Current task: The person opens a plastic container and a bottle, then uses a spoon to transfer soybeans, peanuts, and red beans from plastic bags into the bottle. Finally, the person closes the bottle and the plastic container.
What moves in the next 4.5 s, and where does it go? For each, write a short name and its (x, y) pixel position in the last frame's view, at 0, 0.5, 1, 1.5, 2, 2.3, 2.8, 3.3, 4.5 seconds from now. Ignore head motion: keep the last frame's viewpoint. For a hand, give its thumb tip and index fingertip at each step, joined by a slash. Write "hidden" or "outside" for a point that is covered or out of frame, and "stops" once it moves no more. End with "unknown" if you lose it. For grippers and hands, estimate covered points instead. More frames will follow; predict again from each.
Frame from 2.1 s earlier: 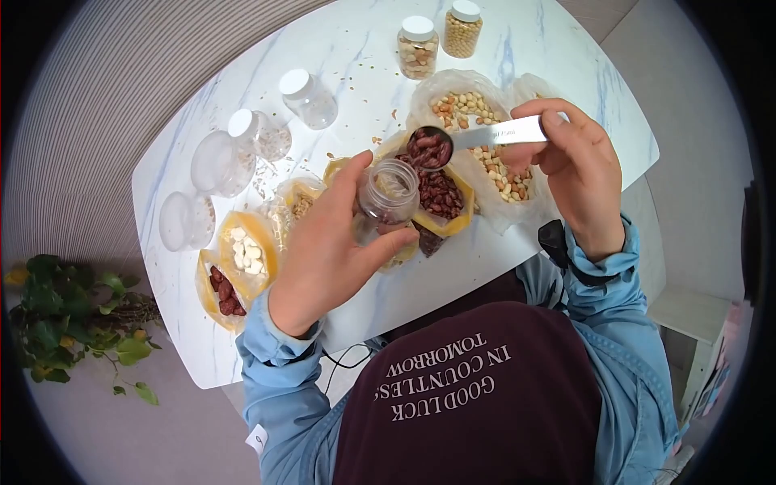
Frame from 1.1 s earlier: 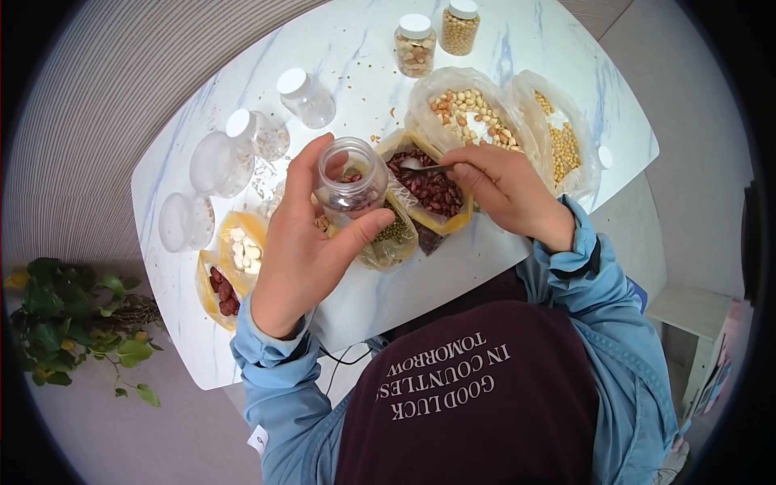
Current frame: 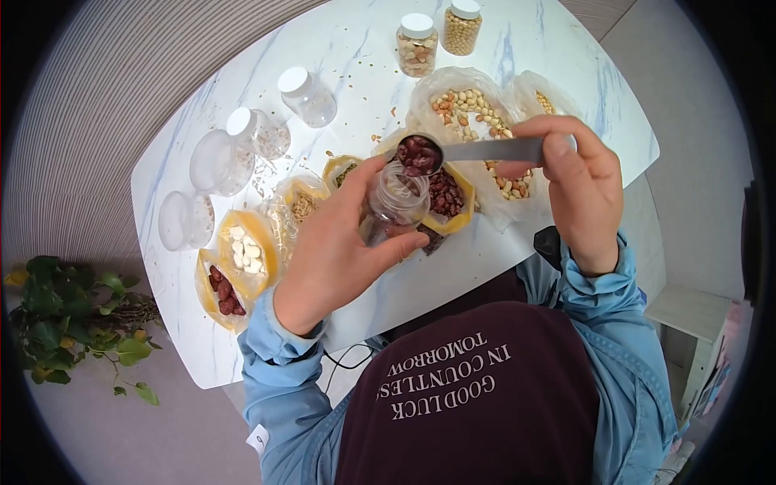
metal measuring spoon: (477, 150) (465, 148) (448, 178) (468, 161) (478, 161) (451, 165) (438, 169) (466, 168) (451, 167)
right hand: (552, 138)/(514, 126) (513, 169)/(495, 152) (474, 176)/(462, 168) (501, 137)/(483, 143) (544, 158)/(515, 143) (528, 186)/(503, 178) (464, 177)/(451, 166) (494, 145)/(477, 150) (482, 177)/(469, 163)

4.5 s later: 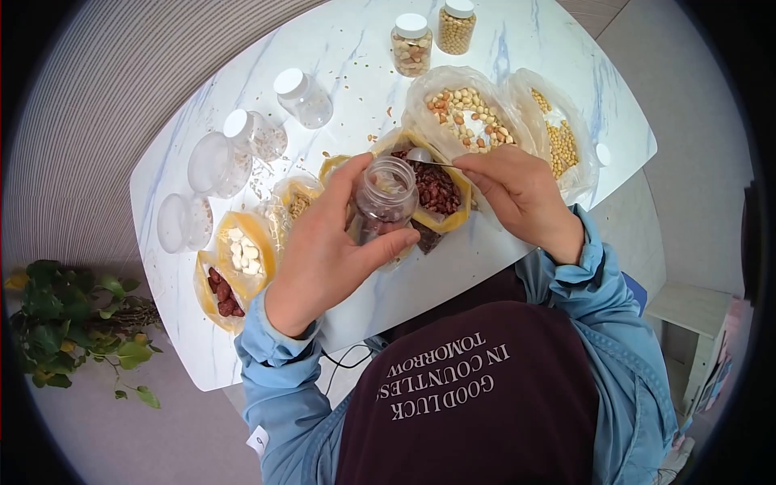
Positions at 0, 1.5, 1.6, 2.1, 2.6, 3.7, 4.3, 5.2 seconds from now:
open clear plastic jar: (386, 198) (394, 203) (393, 201) (383, 195) (384, 197) (374, 192) (348, 174) (397, 202)
metal measuring spoon: (446, 165) (454, 182) (446, 187) (438, 168) (460, 172) (454, 158) (453, 184) (459, 181)
left hand: (413, 238)/(370, 163) (416, 242)/(379, 165) (419, 241)/(379, 164) (410, 235)/(364, 160) (412, 238)/(368, 161) (406, 228)/(353, 149) (388, 212)/(321, 130) (415, 240)/(384, 164)
right hand: (477, 174)/(464, 161) (523, 195)/(503, 180) (521, 205)/(501, 191) (465, 176)/(454, 165) (483, 152)/(468, 158) (492, 172)/(480, 155) (475, 170)/(462, 173) (530, 187)/(507, 171)

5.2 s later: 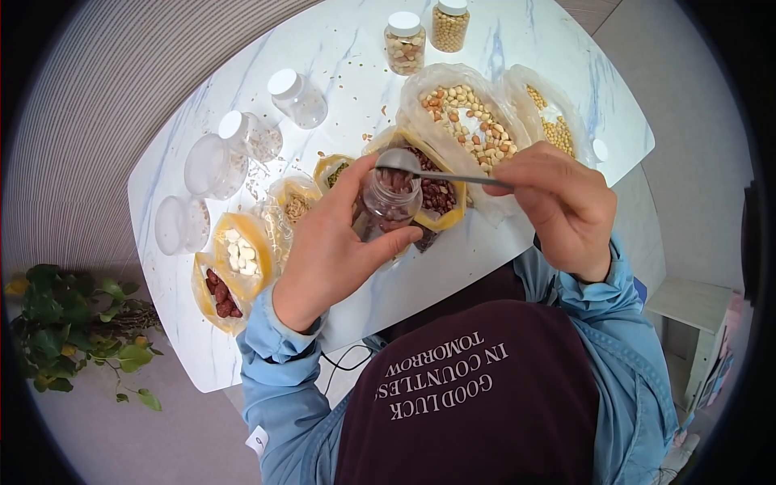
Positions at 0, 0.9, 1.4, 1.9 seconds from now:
open clear plastic jar: (390, 200) (362, 187) (378, 196) (387, 198)
metal measuring spoon: (451, 177) (453, 190) (479, 144) (444, 163)
left hand: (410, 238)/(378, 163) (396, 225)/(345, 147) (403, 233)/(364, 160) (406, 236)/(373, 163)
right hand: (523, 182)/(499, 166) (474, 174)/(463, 176) (523, 125)/(500, 125) (504, 183)/(491, 165)

